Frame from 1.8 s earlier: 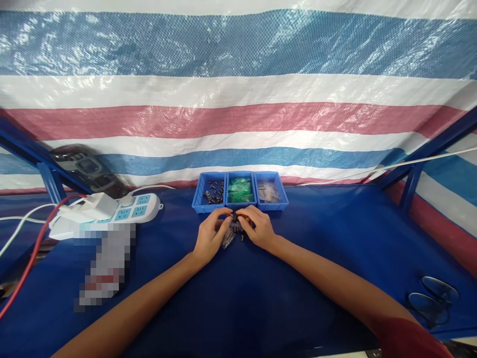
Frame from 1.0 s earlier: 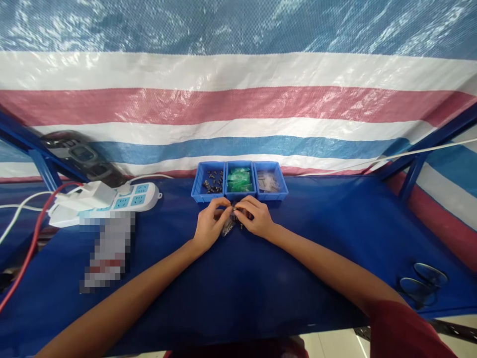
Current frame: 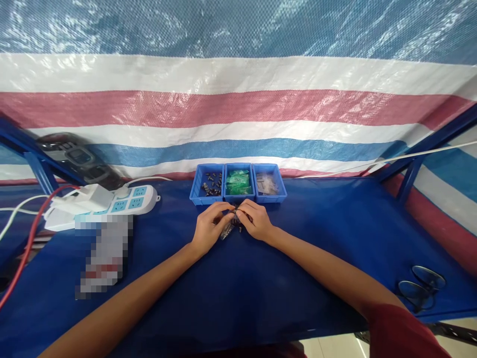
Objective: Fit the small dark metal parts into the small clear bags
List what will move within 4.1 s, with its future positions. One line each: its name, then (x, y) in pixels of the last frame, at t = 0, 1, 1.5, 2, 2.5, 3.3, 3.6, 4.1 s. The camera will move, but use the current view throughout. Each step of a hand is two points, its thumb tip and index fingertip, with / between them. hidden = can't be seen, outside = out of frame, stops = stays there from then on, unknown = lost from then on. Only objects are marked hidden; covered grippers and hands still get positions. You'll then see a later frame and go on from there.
left hand: (233, 215)/(234, 210) (228, 212)/(229, 206) (229, 211)/(231, 206) (230, 214)/(231, 209) (227, 212)/(226, 204) (230, 212)/(232, 205) stops
right hand: (239, 212)/(237, 217) (235, 214)/(232, 209) (236, 215)/(235, 211) (240, 210)/(235, 212) (238, 213)/(232, 206) (238, 210)/(235, 209) stops

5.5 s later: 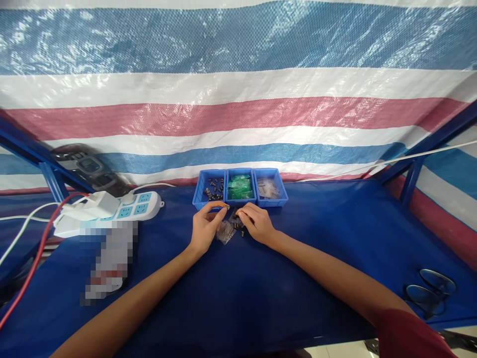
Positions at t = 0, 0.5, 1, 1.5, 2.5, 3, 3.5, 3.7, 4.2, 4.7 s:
left hand: (227, 210)/(226, 207) (207, 173)/(206, 172) (207, 180)/(207, 180) (205, 185)/(206, 186) stops

